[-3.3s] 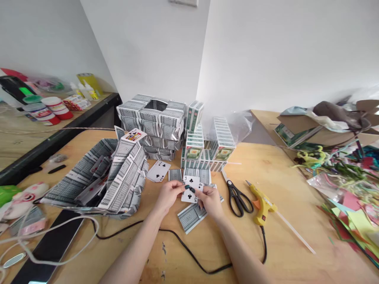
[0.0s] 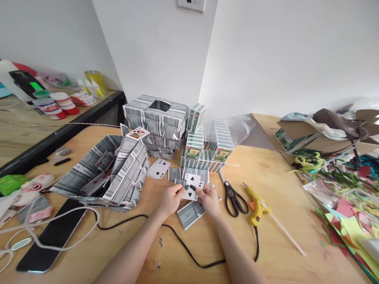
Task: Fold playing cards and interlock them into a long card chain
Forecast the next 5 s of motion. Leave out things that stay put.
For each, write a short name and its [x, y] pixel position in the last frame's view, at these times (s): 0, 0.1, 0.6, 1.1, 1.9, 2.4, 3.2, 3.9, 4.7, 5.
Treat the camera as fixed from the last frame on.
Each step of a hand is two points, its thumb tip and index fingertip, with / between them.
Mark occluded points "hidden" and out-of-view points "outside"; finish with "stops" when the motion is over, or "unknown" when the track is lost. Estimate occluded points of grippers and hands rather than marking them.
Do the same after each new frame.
left hand: [187, 189]/[181, 199] [187, 189]/[181, 198] [183, 184]/[182, 191] [182, 183]/[184, 181] [183, 186]/[185, 188] [185, 188]/[186, 190] [191, 195]/[193, 197] [189, 191]/[190, 191] stops
right hand: [195, 187]/[196, 193] [195, 186]/[196, 194] [197, 186]/[195, 189] [197, 187]/[195, 192] [198, 187]/[196, 181] [199, 187]/[197, 182] [205, 186]/[202, 184] [199, 186]/[196, 189] [199, 186]/[196, 190] [199, 187]/[196, 184]

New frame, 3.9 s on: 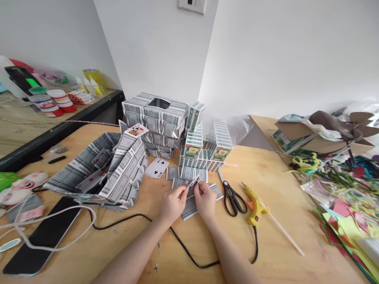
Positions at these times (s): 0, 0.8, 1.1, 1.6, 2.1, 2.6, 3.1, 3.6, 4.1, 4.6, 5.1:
pair of club playing cards: [193, 184] [194, 182] [192, 181] [190, 179] [192, 187] [189, 187] [183, 191] [181, 190] [181, 190] [188, 184] [187, 187]
left hand: [187, 190]/[188, 191] [188, 191]/[189, 191] [187, 189]/[188, 189] [186, 188]/[187, 189] [188, 189]/[184, 196] [187, 189]/[182, 196] [194, 188]/[192, 184] [191, 188]/[190, 185] [191, 186]/[191, 184] [183, 179]/[185, 179] [182, 182]/[185, 179]
right hand: [198, 185]/[194, 188] [198, 185]/[194, 189] [197, 186]/[194, 183] [196, 185]/[195, 184] [199, 184]/[196, 195] [195, 184]/[193, 195] [187, 190]/[191, 202] [185, 191]/[188, 203] [186, 191]/[187, 201] [191, 186]/[192, 191] [192, 187]/[191, 190]

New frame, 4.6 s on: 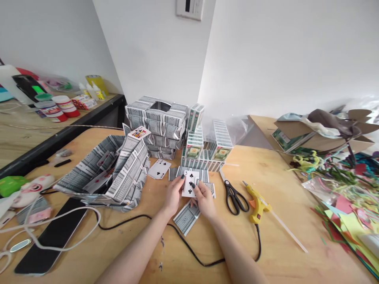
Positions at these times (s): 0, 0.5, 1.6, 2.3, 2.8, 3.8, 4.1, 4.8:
pair of club playing cards: [190, 184] [189, 186] [191, 187] [188, 196] [189, 191] [184, 181] stops
left hand: [185, 179]/[187, 179] [184, 182]/[187, 179] [187, 184]/[190, 179] [182, 188]/[183, 186] [183, 187]/[185, 181] [177, 178]/[182, 168] [178, 178]/[182, 169] [180, 177]/[182, 166]
right hand: [193, 186]/[194, 190] [194, 186]/[193, 189] [198, 186]/[196, 181] [194, 197]/[193, 190] [195, 189]/[194, 184] [190, 178]/[188, 173] stops

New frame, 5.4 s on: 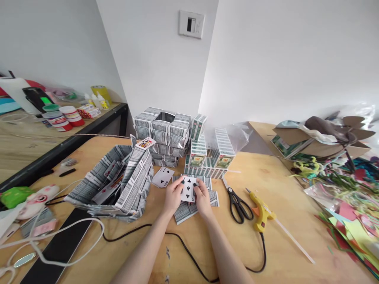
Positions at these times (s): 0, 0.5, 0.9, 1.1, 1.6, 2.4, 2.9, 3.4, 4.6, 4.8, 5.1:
pair of club playing cards: [188, 189] [188, 191] [189, 189] [189, 190] [190, 192] [188, 194] [185, 195] [184, 200] [183, 200] [184, 201] [186, 199]
left hand: [184, 185]/[185, 177] [184, 185]/[187, 179] [184, 185]/[188, 178] [184, 185]/[188, 179] [185, 186]/[189, 184] [184, 186]/[190, 183] [184, 187]/[183, 189] [182, 191]/[182, 195] [181, 190]/[182, 196] stops
right hand: [194, 186]/[193, 182] [194, 186]/[193, 184] [196, 186]/[194, 182] [196, 187]/[193, 183] [195, 187]/[194, 186] [195, 184]/[196, 189] [189, 189]/[190, 193] [188, 193]/[188, 198] stops

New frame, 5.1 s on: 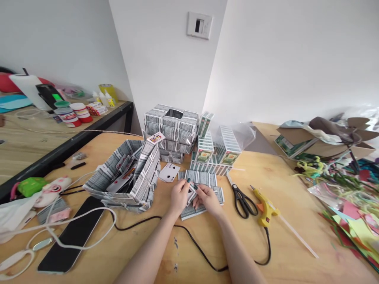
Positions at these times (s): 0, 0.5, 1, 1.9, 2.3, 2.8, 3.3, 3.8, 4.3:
pair of club playing cards: [192, 193] [193, 193] [192, 192] [194, 192] [193, 191] [192, 185] [197, 185] stops
left hand: [189, 183]/[191, 189] [193, 183]/[193, 188] [192, 181]/[192, 188] [194, 182]/[194, 187] [193, 182]/[193, 186] [188, 179]/[190, 176] [193, 183]/[195, 180] stops
right hand: [196, 188]/[195, 193] [195, 188]/[192, 194] [193, 187]/[190, 193] [195, 185]/[195, 193] [196, 189]/[193, 192] [198, 182]/[195, 181] [202, 183]/[198, 182] [202, 184]/[198, 180] [200, 184]/[198, 185]

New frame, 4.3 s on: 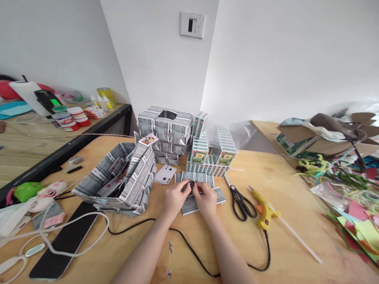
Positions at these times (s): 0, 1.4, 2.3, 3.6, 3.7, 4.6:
left hand: [188, 185]/[190, 181] [186, 183]/[187, 172] [187, 184]/[188, 175] stops
right hand: [196, 186]/[194, 187] [196, 183]/[193, 178] [198, 183]/[195, 181] [200, 180]/[197, 187] [199, 181]/[196, 181] [195, 183]/[194, 184]

